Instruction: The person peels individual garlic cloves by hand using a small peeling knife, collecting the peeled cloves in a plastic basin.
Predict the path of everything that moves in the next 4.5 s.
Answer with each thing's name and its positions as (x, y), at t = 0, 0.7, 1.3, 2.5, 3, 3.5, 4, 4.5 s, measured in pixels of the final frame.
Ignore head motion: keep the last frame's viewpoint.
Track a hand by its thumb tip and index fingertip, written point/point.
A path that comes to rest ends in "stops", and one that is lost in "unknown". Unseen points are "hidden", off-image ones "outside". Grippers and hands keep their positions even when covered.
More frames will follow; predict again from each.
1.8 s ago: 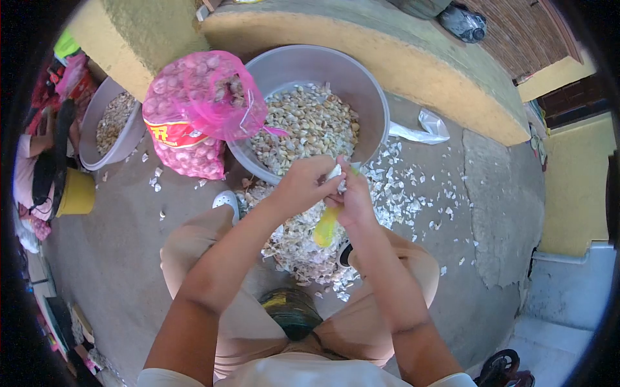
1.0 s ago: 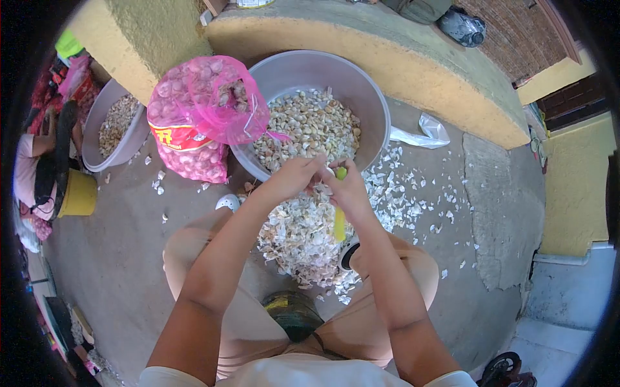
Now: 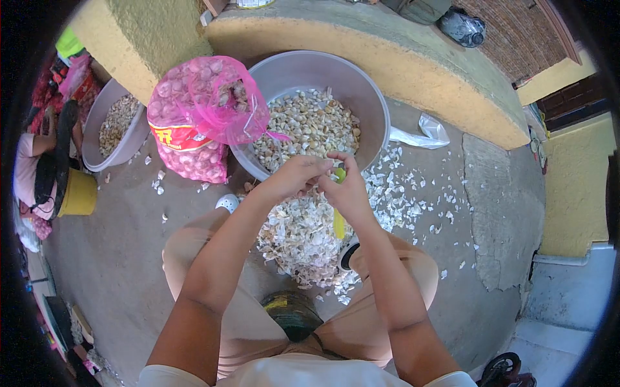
yellow-green peeling knife: (339, 205) (342, 212) (351, 209) (344, 203) (358, 203) (354, 205) (350, 206) (336, 210)
left hand: (328, 162)/(329, 176) (329, 163)/(323, 182) (295, 130)/(299, 152) (312, 180)/(311, 163) (299, 165)/(295, 152) (290, 194)/(283, 183) (295, 213)/(287, 205) (307, 306)/(309, 304)
right hand: (319, 176)/(331, 159) (315, 182)/(318, 191) (322, 178)/(326, 184) (329, 170)/(334, 165) (344, 168)/(348, 163) (329, 223)/(333, 216) (336, 169)/(349, 157) (311, 178)/(312, 174)

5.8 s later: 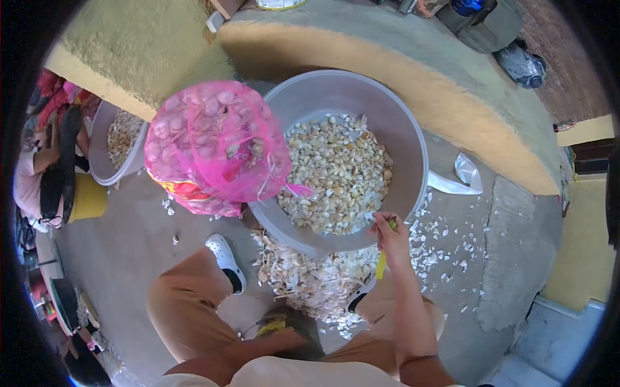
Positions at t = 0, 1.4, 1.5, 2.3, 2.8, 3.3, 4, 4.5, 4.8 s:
yellow-green peeling knife: (386, 251) outside outside outside hidden hidden hidden hidden hidden
dark green stool: (288, 334) (267, 355) stops
left hand: (301, 345)/(301, 343) (175, 321)/(176, 312) (140, 309)/(141, 301) unknown
right hand: (380, 217)/(376, 217) (449, 378)/(440, 359) (460, 376)/(454, 365) unknown

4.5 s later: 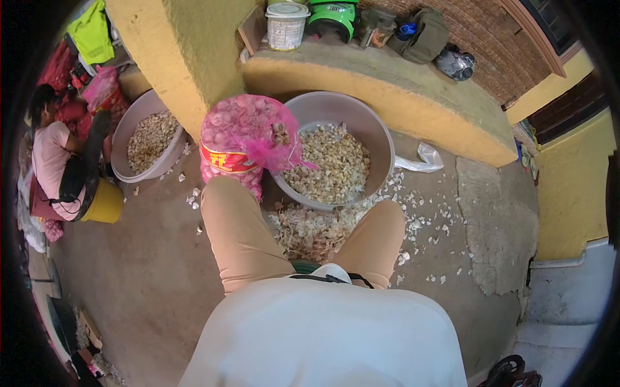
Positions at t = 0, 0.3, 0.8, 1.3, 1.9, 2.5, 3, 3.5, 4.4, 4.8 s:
yellow-green peeling knife: hidden hidden hidden hidden hidden hidden (458, 269) (383, 264) (352, 210) (340, 171)
left hand: (240, 183)/(241, 182) (237, 180)/(238, 177) (233, 176)/(234, 174) (226, 174)/(227, 171) (180, 180)/(181, 176) (60, 239)/(59, 229) (206, 225)/(210, 217) (240, 219)/(241, 216) (285, 179)/(282, 171) (287, 138)/(283, 138)
right hand: (542, 369)/(544, 359) (542, 367)/(544, 357) (547, 362)/(548, 352) (545, 366)/(546, 355) (543, 369)/(543, 359) outside/(537, 380) (491, 275)/(493, 261) (396, 247)/(389, 242) (358, 193)/(355, 182) (340, 156)/(333, 155)

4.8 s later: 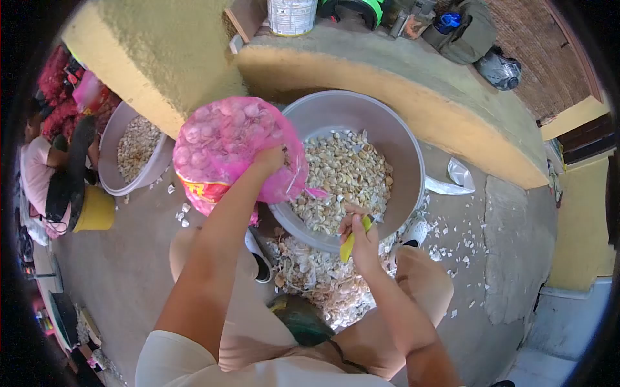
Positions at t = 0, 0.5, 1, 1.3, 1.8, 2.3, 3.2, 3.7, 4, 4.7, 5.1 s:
yellow-green peeling knife: (355, 238) (355, 230) (360, 244) (359, 284) (350, 339) (337, 356) (331, 349) (329, 356) (346, 340) (338, 327) (344, 334)
whole white garlic bulb: hidden hidden (276, 176) (298, 255) (320, 318) (315, 318) (314, 320) (316, 327) (304, 320) (316, 305) (317, 309)
left hand: (286, 159)/(281, 158) (289, 144)/(284, 140) (275, 172)/(269, 165) (285, 240)/(308, 246) (317, 316)/(326, 311) (324, 318)/(325, 310) (319, 310)/(322, 307) (320, 310)/(326, 310) (296, 303)/(316, 311) (304, 289)/(315, 287) (320, 302)/(317, 291)
right hand: (356, 215)/(346, 209) (352, 208)/(341, 212) (357, 215)/(347, 220) (341, 263)/(336, 256) (336, 321)/(337, 323) (323, 339)/(326, 346) (319, 330)/(321, 336) (319, 339)/(320, 339) (352, 321)/(345, 322) (320, 320)/(332, 310) (327, 320)/(334, 313)

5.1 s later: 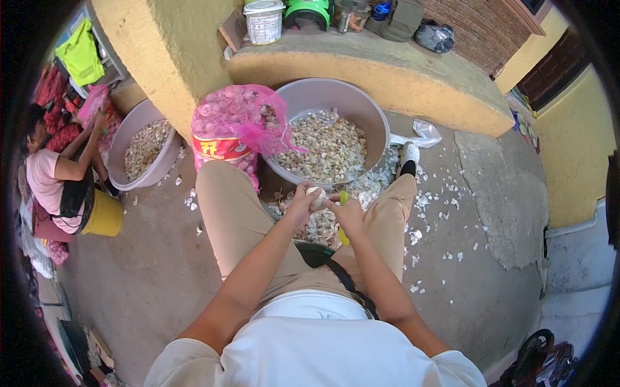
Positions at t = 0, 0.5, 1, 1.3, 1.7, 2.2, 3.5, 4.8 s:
yellow-green peeling knife: (344, 219) (318, 218) (333, 206) (333, 206) (333, 208) (340, 215) (333, 225) (335, 224)
whole white garlic bulb: (316, 198) (303, 185) (311, 198) (313, 202) (315, 203) (322, 204) (319, 200) (320, 199)
left hand: (317, 188)/(313, 185) (290, 175)/(298, 175) (305, 182)/(314, 185) (307, 185)/(314, 188) (308, 185)/(315, 195) (315, 190)/(322, 199) (319, 188)/(319, 193) (322, 190)/(321, 190)
right hand: (325, 203)/(330, 200) (311, 217)/(311, 213) (319, 203)/(322, 190) (320, 207)/(321, 196) (321, 205)/(323, 198) (332, 192)/(331, 194) (324, 197)/(323, 198) (324, 201)/(327, 201)

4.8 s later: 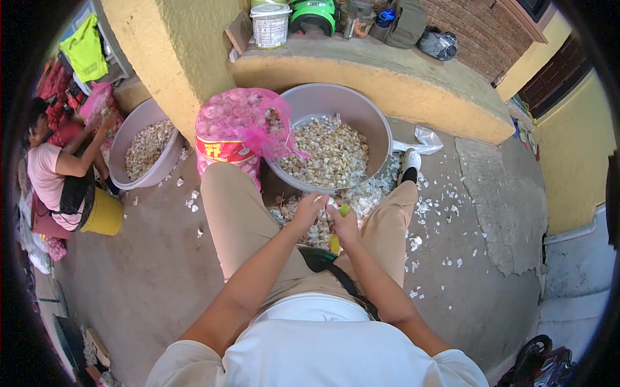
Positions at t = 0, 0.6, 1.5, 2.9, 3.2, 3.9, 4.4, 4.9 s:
yellow-green peeling knife: (339, 229) (340, 229) (344, 228) (341, 229) (343, 228) (350, 226) (357, 221) (351, 213)
left hand: (326, 196)/(325, 196) (318, 190)/(329, 199) (330, 203)/(327, 202) (332, 203)/(328, 199) (333, 206)/(326, 197) (332, 213)/(332, 205) (330, 222)/(331, 207) (330, 222)/(333, 216)
right hand: (329, 206)/(331, 206) (338, 203)/(335, 206) (347, 199)/(339, 204) (336, 200)/(337, 205) (336, 200)/(337, 205) (337, 208)/(338, 213) (335, 216)/(341, 217) (344, 223)/(344, 213)

